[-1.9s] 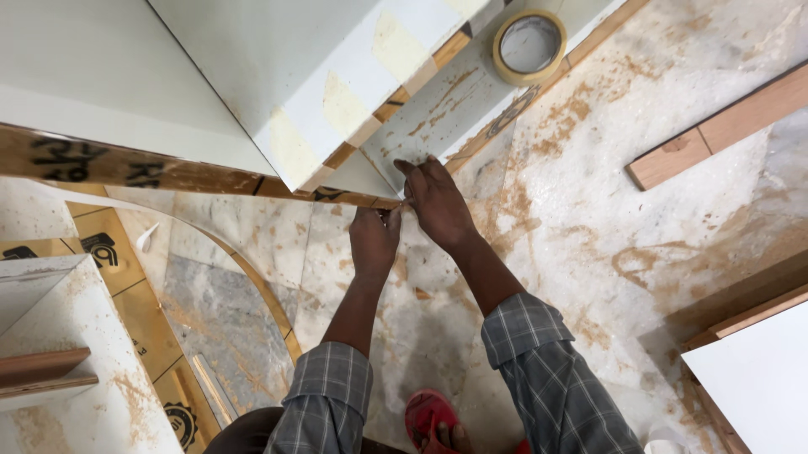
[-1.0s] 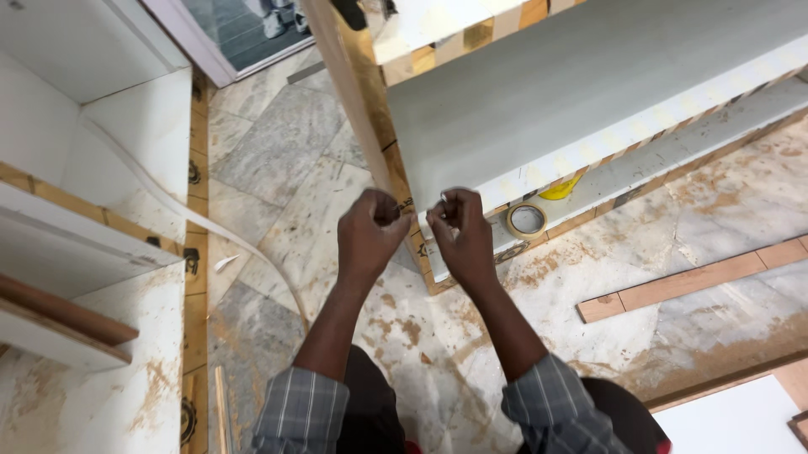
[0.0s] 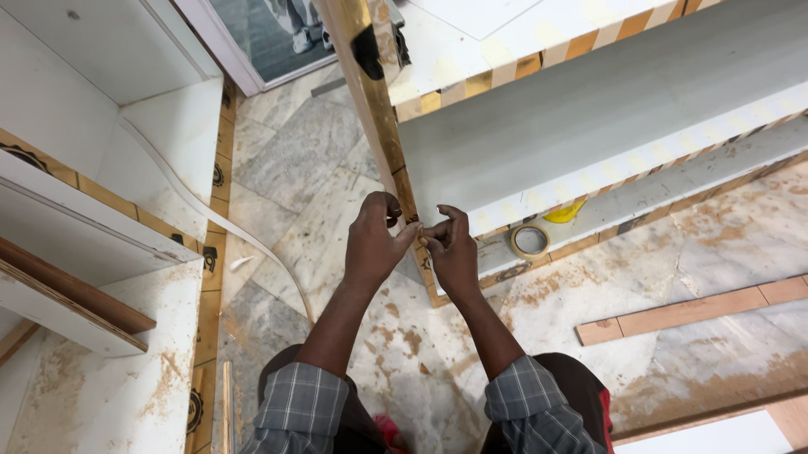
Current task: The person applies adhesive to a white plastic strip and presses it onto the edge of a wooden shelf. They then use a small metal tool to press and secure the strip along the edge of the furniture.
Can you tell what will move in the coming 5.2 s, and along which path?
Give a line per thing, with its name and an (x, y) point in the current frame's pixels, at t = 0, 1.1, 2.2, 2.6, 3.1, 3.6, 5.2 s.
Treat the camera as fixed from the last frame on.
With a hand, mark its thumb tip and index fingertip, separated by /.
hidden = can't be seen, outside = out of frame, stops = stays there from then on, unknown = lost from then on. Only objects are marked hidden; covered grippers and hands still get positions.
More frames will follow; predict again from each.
wooden side panel with white inner face: (366, 88) (365, 111) (349, 101) (331, 100) (332, 92) (335, 90) hidden
left hand: (418, 223)/(394, 208) (404, 176)/(376, 172) (368, 7)/outside outside outside outside unknown
right hand: (425, 237)/(442, 208) (442, 247)/(424, 221) (422, 195)/(446, 172) (419, 193)/(441, 169) (414, 193)/(439, 169) (414, 193)/(440, 169) (443, 209)/(467, 189)

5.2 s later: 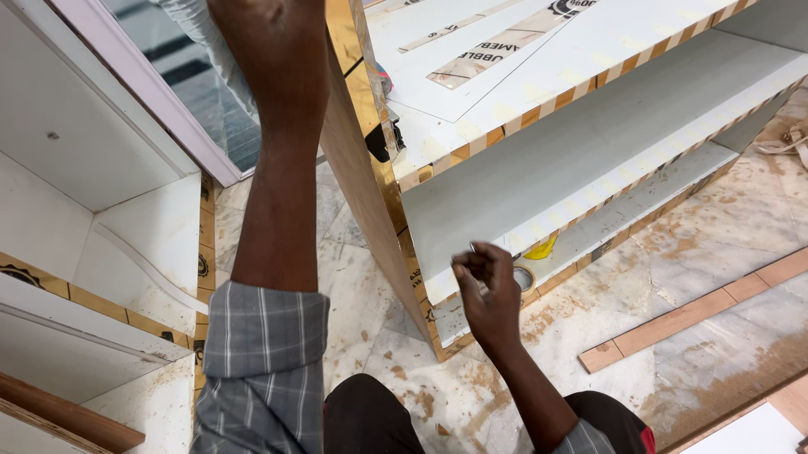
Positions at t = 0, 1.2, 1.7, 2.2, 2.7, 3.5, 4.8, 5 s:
wooden side panel with white inner face: hidden (371, 175) (360, 163) (377, 183) (378, 228) (342, 218) (373, 206) (382, 200)
right hand: (458, 267)/(476, 246) (408, 210)/(437, 198) (422, 230)/(415, 223) (453, 264)/(473, 248) (501, 357)/(512, 346) (455, 304)/(460, 283) (443, 299)/(442, 284) (417, 318)/(405, 296)

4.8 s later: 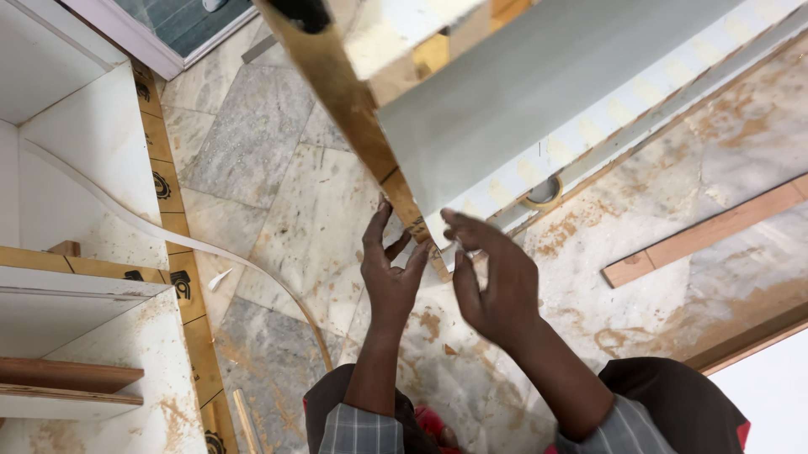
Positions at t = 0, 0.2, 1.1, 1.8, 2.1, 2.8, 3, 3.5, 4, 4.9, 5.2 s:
wooden side panel with white inner face: (341, 101) (354, 90) (370, 89) (369, 94) (357, 101) (325, 162) (323, 171) (318, 181) (340, 185) (382, 214) (393, 219)
left hand: (428, 243)/(383, 205) (427, 241)/(387, 206) (431, 244)/(383, 205) (436, 245)/(388, 207) (441, 246)/(392, 205) (446, 253)/(408, 217) (450, 262)/(415, 227) (461, 274)/(450, 264) (469, 267)/(461, 265) (435, 253)/(427, 238) (444, 248)/(426, 235)
right hand: (461, 249)/(459, 233) (425, 288)/(406, 260) (451, 255)/(474, 211) (445, 247)/(441, 234) (494, 259)/(501, 250) (470, 285)/(484, 254) (485, 286)/(496, 264) (471, 297)/(487, 267) (471, 289)/(487, 270) (443, 286)/(454, 254) (438, 283)/(451, 250)

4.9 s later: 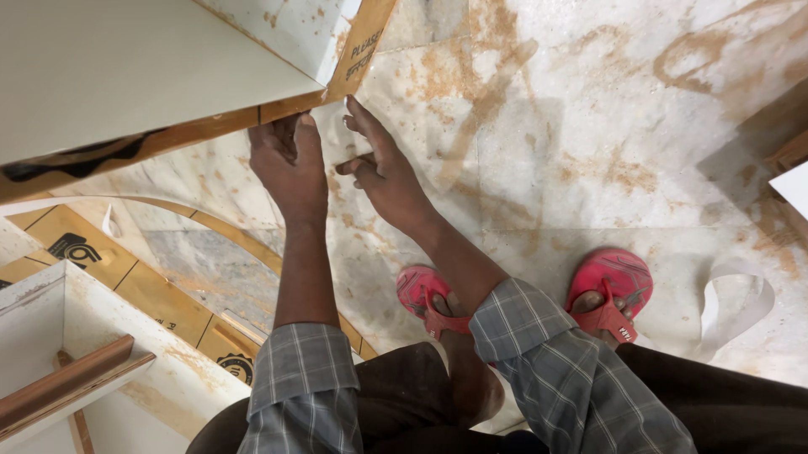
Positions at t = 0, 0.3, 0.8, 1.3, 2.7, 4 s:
wooden side panel with white inner face: (114, 88) (135, 91) (146, 96) (154, 107) stops
left hand: (306, 117)/(279, 91) (308, 102)/(263, 89) (320, 102)/(279, 94) (324, 103)/(281, 95) (335, 102)/(293, 96) (335, 103)/(293, 93)
right hand: (360, 166)/(354, 97) (349, 165)/(347, 92) (346, 165)/(356, 90) (347, 162)/(358, 91) (372, 158)/(370, 95) (367, 155)/(371, 100)

